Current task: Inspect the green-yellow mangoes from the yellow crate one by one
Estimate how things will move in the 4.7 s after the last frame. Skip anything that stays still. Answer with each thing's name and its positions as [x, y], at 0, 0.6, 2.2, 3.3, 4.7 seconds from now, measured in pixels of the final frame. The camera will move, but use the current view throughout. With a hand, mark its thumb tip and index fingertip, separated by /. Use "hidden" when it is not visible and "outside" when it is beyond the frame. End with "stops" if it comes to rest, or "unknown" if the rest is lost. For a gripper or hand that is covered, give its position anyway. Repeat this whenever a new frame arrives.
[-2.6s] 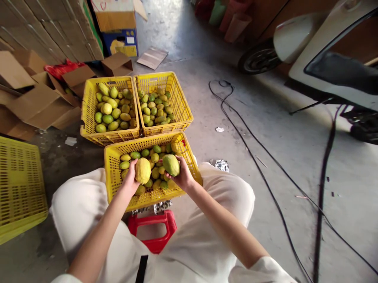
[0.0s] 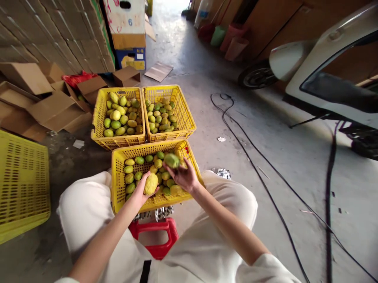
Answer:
yellow mango: [145, 169] [139, 160] hidden hidden hidden
right hand: [179, 158]/[172, 159] [185, 154]/[176, 151] [151, 163]/[150, 160] [148, 171]/[148, 162] [168, 173]/[165, 173]

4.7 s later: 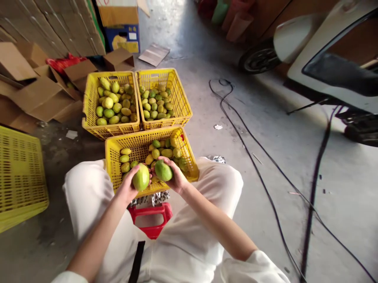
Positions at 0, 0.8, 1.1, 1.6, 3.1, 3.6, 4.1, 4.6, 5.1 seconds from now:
light green mango: [141, 178] [138, 174] [140, 173] stops
left hand: [142, 164]/[142, 164] [133, 160]/[138, 159] [137, 161]/[137, 159] [137, 161]/[140, 162] [138, 160]/[142, 159] [140, 162]/[138, 159] [138, 161]/[143, 161] [139, 162]/[142, 161] [139, 161]/[138, 160]

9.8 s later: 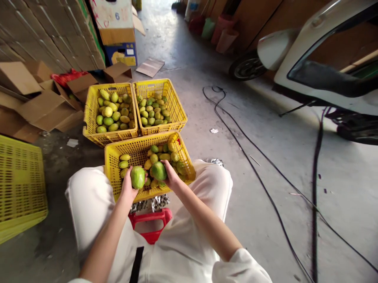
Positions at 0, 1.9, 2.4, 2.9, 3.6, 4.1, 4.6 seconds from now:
right hand: [159, 159]/[156, 162] [155, 158]/[157, 160] [156, 162]/[155, 165] [159, 156]/[154, 161] [155, 158]/[152, 162] [151, 162]/[153, 162] [159, 159]/[158, 161]

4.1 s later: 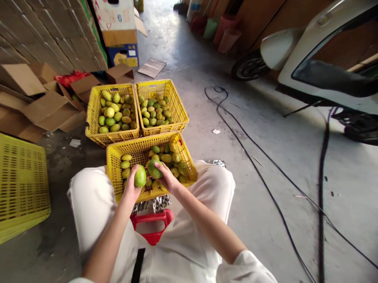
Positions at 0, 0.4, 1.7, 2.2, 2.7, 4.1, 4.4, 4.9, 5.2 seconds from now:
left hand: [138, 164]/[137, 167] [140, 167]/[138, 166] [138, 168]/[137, 166] [145, 172]/[142, 165] [142, 167]/[141, 164] [144, 175]/[141, 166] [145, 171]/[141, 161] [146, 182]/[141, 170] [145, 180]/[141, 168]
right hand: [153, 162]/[154, 163] [160, 159]/[159, 161] [148, 169]/[154, 163] [148, 166]/[154, 165] [153, 162]/[153, 163] unknown

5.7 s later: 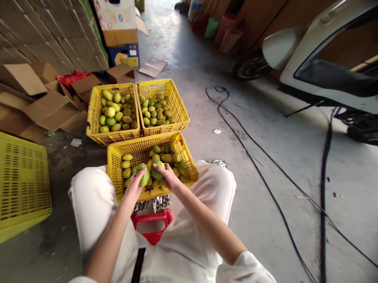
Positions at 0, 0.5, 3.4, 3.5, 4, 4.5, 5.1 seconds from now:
dark green mango: [158, 170] [157, 169] hidden [158, 170] [156, 117] hidden hidden
left hand: [147, 180]/[145, 169] [144, 168]/[141, 166] [140, 165]/[142, 168] [139, 166]/[141, 170] [139, 168]/[140, 170] [134, 169]/[138, 165] [77, 155]/[98, 134]

